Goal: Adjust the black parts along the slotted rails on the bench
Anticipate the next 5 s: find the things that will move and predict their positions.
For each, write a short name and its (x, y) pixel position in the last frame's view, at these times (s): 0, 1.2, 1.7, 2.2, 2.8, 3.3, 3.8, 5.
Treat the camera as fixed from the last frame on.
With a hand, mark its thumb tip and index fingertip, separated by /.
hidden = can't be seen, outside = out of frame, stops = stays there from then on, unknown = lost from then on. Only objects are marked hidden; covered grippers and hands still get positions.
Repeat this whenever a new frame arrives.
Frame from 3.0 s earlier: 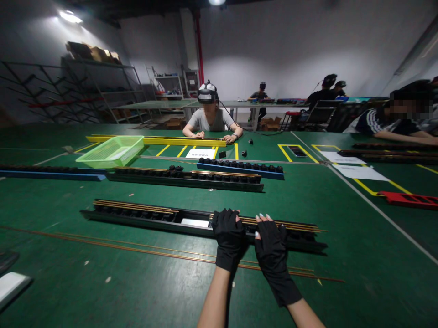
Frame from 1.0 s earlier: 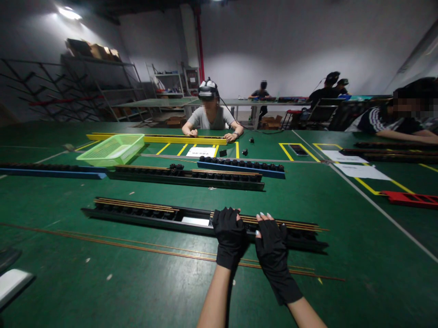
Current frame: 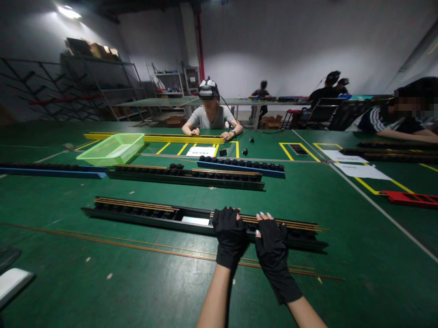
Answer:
left hand: (235, 215)/(239, 213) (235, 215)/(239, 212) (236, 215)/(239, 212) (244, 216)/(246, 208) (244, 217)/(247, 209) (244, 216)/(246, 207) (254, 220)/(255, 208) (253, 220)/(256, 212)

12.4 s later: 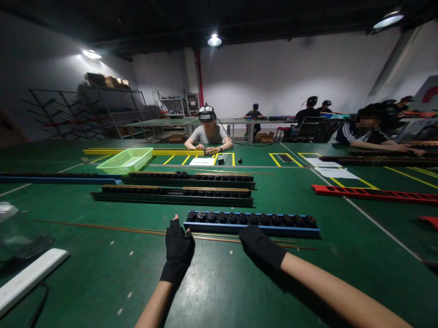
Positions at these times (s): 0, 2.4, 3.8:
short blue slotted rail with black parts: (250, 224) (250, 224) (243, 242)
thin copper rod: (195, 237) (242, 208) (242, 208)
left hand: (187, 229)/(178, 216) (180, 223)/(177, 214) unknown
right hand: (250, 242)/(238, 237) (339, 233)/(332, 226) (326, 259)/(321, 242)

